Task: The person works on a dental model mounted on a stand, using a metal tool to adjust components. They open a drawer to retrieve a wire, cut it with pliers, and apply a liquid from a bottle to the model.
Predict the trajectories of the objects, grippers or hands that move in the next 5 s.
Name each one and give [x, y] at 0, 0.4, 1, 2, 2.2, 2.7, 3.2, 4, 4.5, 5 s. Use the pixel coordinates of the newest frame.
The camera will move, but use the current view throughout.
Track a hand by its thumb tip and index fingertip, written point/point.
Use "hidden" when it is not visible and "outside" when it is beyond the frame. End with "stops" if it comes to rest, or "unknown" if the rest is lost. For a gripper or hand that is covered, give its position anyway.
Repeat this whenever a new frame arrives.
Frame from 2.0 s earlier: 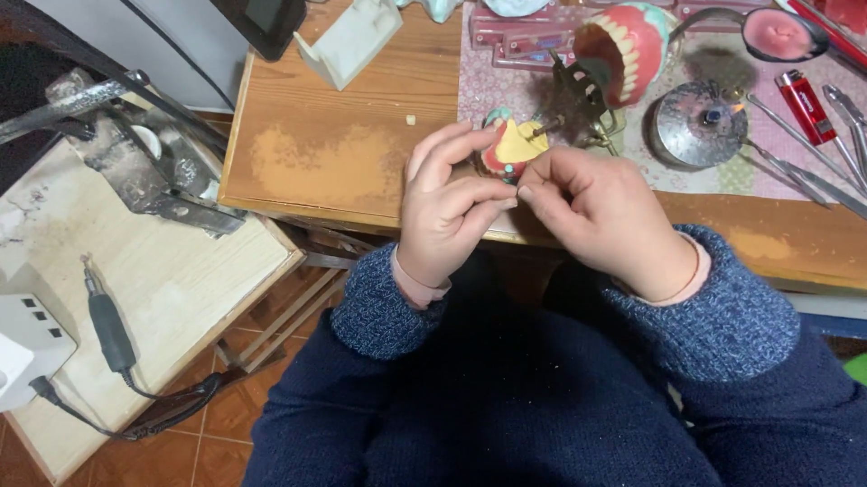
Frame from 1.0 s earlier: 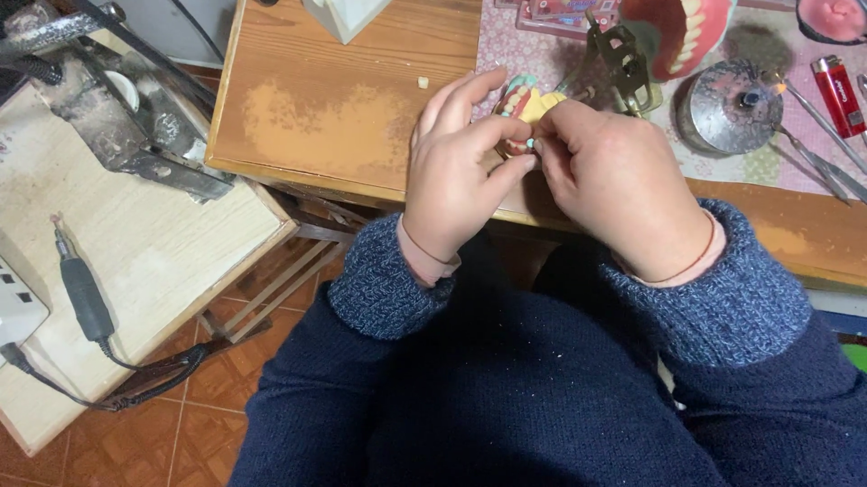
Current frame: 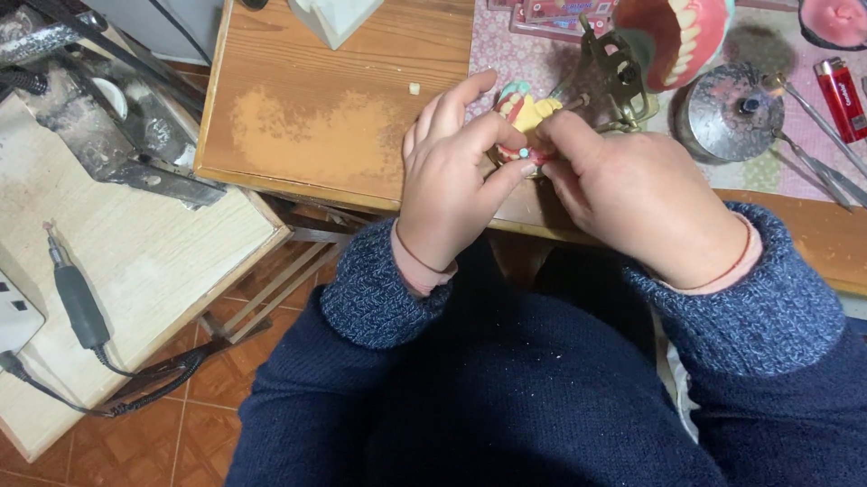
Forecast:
dental model on metal articulator: [596, 88] [602, 85] [601, 85] [599, 86] [599, 87] [617, 50] [524, 174] [530, 128] [590, 108] [584, 106]
metal wax spatula: [816, 172] [816, 172] [816, 172] [816, 172] [816, 172] [816, 172] [816, 172] [816, 172] [816, 172] [852, 189]
left hand: [529, 164]/[512, 149] [525, 168]/[518, 146] [519, 163]/[513, 152] [517, 166]/[510, 156] [518, 166]/[511, 154] [510, 173]/[502, 151] [514, 180]/[505, 125] [513, 174]/[506, 130] [520, 188]/[508, 157] [533, 197]/[521, 99]
right hand: [546, 166]/[552, 141] [549, 164]/[554, 142] [548, 165]/[554, 146] [556, 175]/[543, 156] [551, 170]/[549, 146] [541, 135]/[549, 125] [563, 129]/[560, 91] [574, 161]/[555, 111] [864, 183]/[826, 188] [831, 208]/[837, 221]

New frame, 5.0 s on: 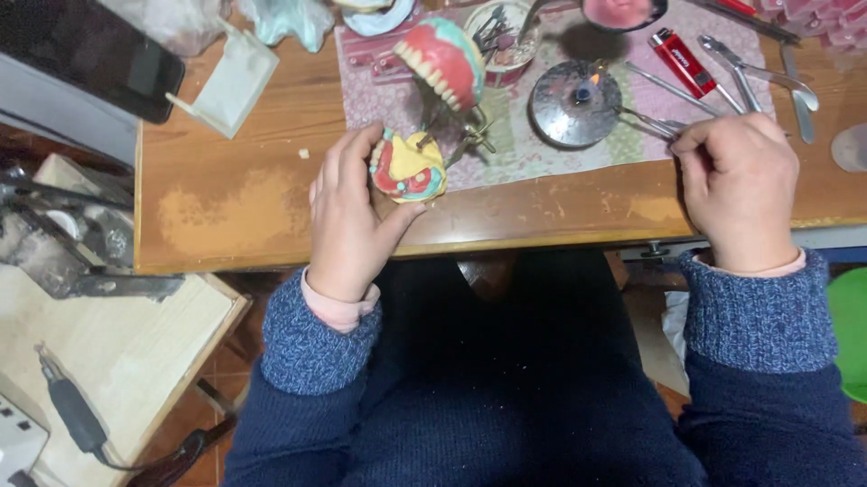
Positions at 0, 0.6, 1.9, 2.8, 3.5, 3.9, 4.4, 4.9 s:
dental model on metal articulator: [433, 122] [430, 109] [426, 110] [426, 105] [430, 107] stops
metal wax spatula: [664, 127] [723, 99] [723, 53] [674, 93] [472, 200] [444, 213] [446, 225] [454, 226]
right hand: [682, 144]/[689, 155] [687, 91]/[674, 85] [780, 57]/[715, 72] [722, 87]/[672, 106] [520, 192]/[499, 188] [484, 244]/[473, 218] [475, 261]/[459, 233] [486, 254]/[466, 235]

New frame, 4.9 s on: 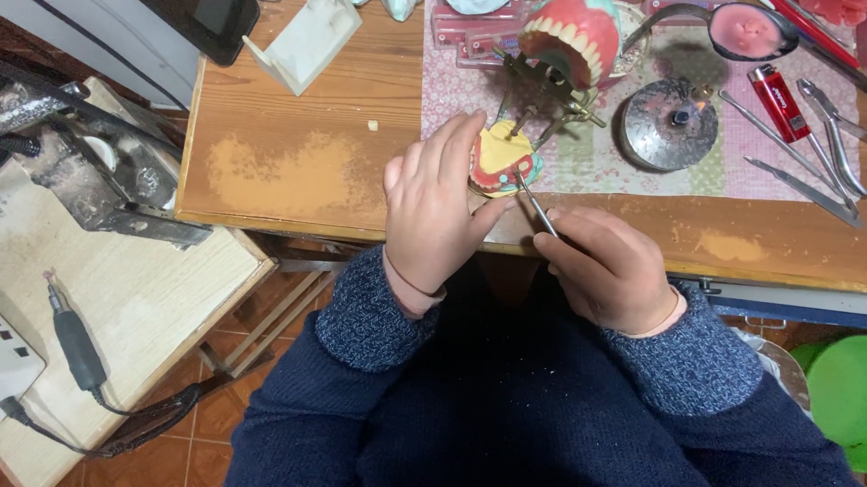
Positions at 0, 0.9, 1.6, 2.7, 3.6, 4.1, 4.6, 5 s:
metal wax spatula: [551, 227] outside outside [568, 222] [545, 229] [551, 228] [594, 233] [592, 223]
left hand: [509, 205]/[477, 111] [507, 207]/[477, 114] [504, 206]/[473, 114] [505, 206]/[469, 113] [506, 203]/[473, 113] [504, 203]/[472, 114] [504, 209]/[498, 166] [500, 204]/[501, 166]
right hand: [554, 259]/[542, 237] outside/[857, 99] outside/[826, 109] [578, 229]/[567, 212] [549, 259]/[535, 235] [556, 258]/[543, 234] [603, 248]/[585, 224] [596, 235]/[581, 217]

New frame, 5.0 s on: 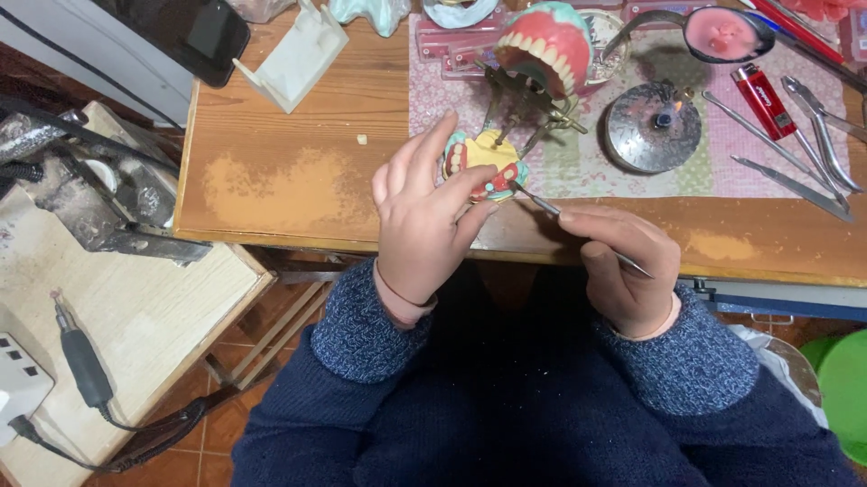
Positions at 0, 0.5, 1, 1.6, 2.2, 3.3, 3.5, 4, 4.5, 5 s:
metal wax spatula: [576, 227] [859, 118] [717, 170] [750, 191] stops
small artificial tooth: [362, 139] [362, 139] [362, 139] [359, 142] [500, 267] [518, 294] [514, 294] [516, 300] stops
left hand: [492, 211]/[490, 174] [503, 212]/[481, 138] [353, 153]/[353, 133] [363, 152]/[356, 146] [496, 281]/[496, 262] [511, 303]/[522, 301] [507, 306]/[517, 300] [508, 308]/[516, 298] [511, 308]/[522, 303] [518, 306]/[518, 306]
right hand: [585, 238]/[571, 221] [861, 117]/[815, 118] [737, 185]/[732, 180] [719, 210]/[725, 206] [517, 273]/[499, 269] [519, 296]/[514, 292] [519, 296]/[516, 293] [523, 303]/[517, 297] [527, 304]/[517, 300] [525, 304]/[520, 306]

